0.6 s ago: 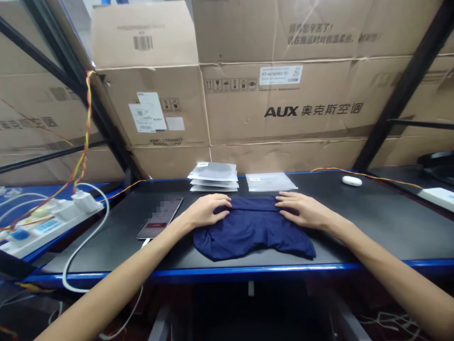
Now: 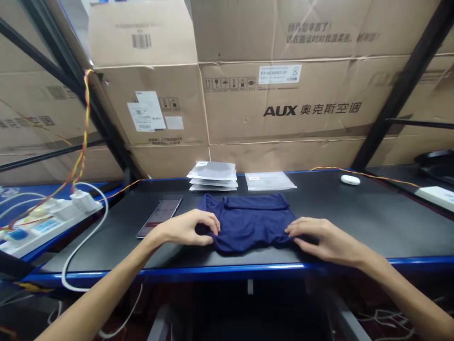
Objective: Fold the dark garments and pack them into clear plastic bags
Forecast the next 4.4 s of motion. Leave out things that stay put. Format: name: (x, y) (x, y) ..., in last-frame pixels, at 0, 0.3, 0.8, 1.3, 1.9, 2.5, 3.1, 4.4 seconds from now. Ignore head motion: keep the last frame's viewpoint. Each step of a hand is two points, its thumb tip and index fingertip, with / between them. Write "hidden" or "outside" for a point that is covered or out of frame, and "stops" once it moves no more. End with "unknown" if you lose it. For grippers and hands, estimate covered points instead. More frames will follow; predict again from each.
navy blue garment: (248, 223) (248, 211) (248, 210) (234, 210) (259, 213) (249, 212) (265, 212) (270, 211)
left hand: (213, 242)/(218, 240) (214, 203)/(212, 213) (211, 208)/(194, 210) (202, 208)/(203, 202) (250, 214)/(252, 202) (229, 210)/(214, 218) (262, 213)/(261, 198) (247, 201)/(256, 189)
right hand: (296, 240)/(288, 239) (288, 206)/(286, 208) (278, 193)/(281, 197) (248, 227)/(238, 215) (272, 215)/(262, 207) (271, 215)/(263, 206) (291, 217)/(283, 205) (276, 228)/(263, 206)

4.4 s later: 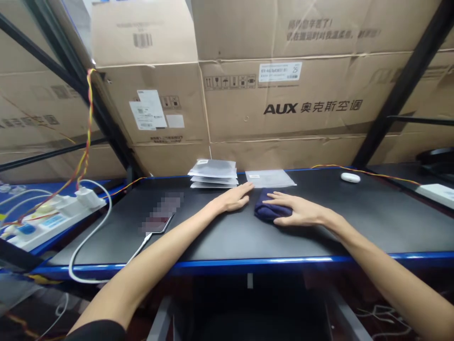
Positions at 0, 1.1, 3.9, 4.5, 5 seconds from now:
navy blue garment: (270, 208) (276, 201) (261, 187) hidden hidden
clear plastic bag: (270, 178) (261, 183) stops
left hand: (248, 199)/(256, 187) (244, 193)/(248, 191) (246, 195)/(251, 196) (234, 192)/(247, 187) (259, 203)/(261, 200)
right hand: (276, 225)/(263, 203) (283, 207)/(269, 199) (260, 194)/(259, 191) (289, 196)/(276, 185) (277, 199)/(270, 199)

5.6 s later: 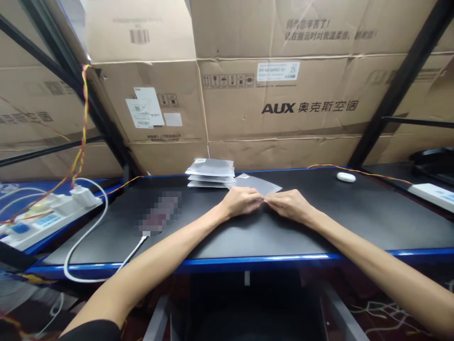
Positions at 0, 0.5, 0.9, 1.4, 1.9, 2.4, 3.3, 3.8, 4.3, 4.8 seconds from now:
clear plastic bag: (255, 186) (267, 192) (267, 193) (259, 170) (216, 161) (216, 162) (211, 162) stops
left hand: (262, 201)/(262, 201) (239, 195)/(240, 197) (245, 198)/(251, 187) (242, 178)/(248, 168) (212, 169)/(214, 160) (213, 171)/(214, 161) (236, 211)/(238, 194) (239, 211)/(239, 194) unknown
right hand: (269, 201)/(265, 204) (293, 206)/(285, 206) (295, 205)/(286, 203) (288, 203)/(280, 198) (264, 205)/(258, 204) (250, 200)/(245, 194) (250, 212)/(245, 193) stops

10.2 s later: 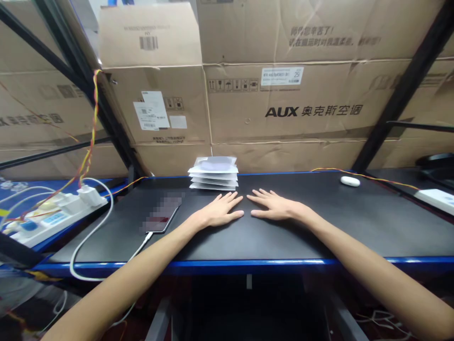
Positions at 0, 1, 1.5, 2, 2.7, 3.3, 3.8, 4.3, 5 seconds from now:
clear plastic bag: (215, 164) (215, 164) (215, 164) (220, 164) (257, 200) (251, 200) (257, 196) (251, 199) (251, 198)

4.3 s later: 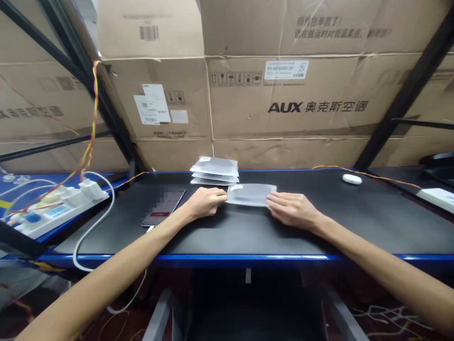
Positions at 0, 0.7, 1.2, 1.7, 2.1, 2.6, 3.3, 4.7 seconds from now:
navy blue garment: hidden hidden hidden (254, 223) (254, 223) (255, 221) (255, 201) (259, 210)
clear plastic bag: (251, 195) (251, 194) (254, 194) (256, 190) (254, 190) (263, 178) stops
left hand: (217, 200)/(224, 204) (236, 208)/(250, 202) (246, 200)/(250, 199) (232, 221)/(247, 223) (231, 221)/(249, 223) (230, 221)/(251, 218) (251, 215)/(250, 208) (249, 211)/(249, 207)
right hand: (272, 208)/(265, 208) (275, 210)/(268, 210) (277, 209)/(273, 211) (287, 201)/(287, 206) (270, 210)/(262, 202) (273, 189)/(270, 185) (275, 196)/(266, 191) (269, 219)/(261, 203)

